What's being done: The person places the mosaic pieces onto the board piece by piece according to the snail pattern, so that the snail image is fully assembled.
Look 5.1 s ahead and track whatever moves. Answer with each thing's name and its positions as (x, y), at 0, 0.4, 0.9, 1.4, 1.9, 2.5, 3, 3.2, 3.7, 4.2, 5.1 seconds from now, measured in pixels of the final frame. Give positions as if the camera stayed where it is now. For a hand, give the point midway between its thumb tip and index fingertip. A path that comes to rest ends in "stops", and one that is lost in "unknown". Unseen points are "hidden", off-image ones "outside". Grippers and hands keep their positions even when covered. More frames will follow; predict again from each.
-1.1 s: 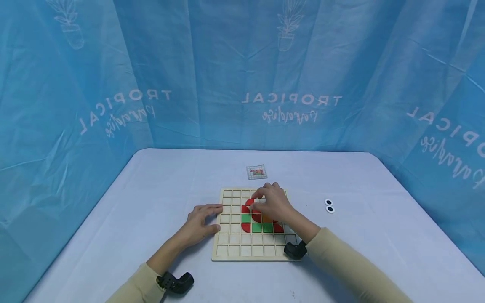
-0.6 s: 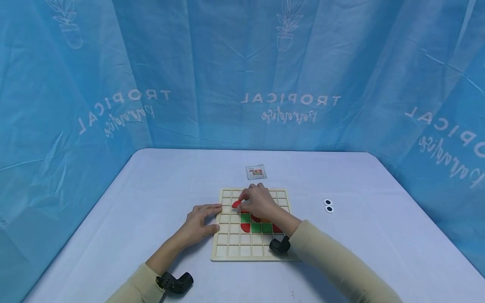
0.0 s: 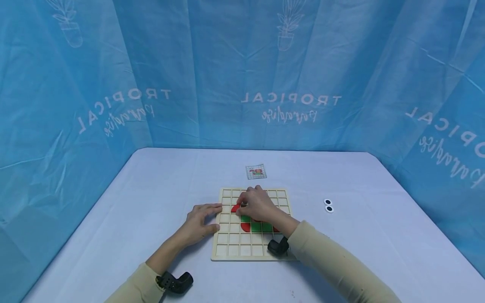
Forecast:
round black-and-white eye piece: (330, 209) (330, 209) (330, 209) (329, 209) (329, 208) (325, 206) (280, 198) (264, 196) (246, 197) stops
right hand: (232, 208) (234, 205) (283, 195) (320, 205) (325, 209) (319, 207) (274, 199) (258, 197) (240, 198) (240, 201) (307, 189)

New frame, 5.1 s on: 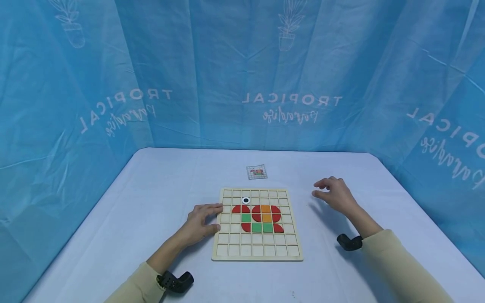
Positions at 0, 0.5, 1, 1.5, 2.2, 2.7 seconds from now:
round black-and-white eye piece: (328, 201) (328, 201) (327, 201) (302, 193) (243, 194) (235, 197)
right hand: (307, 190) (320, 199) (321, 201) (296, 195) (238, 195) (230, 197)

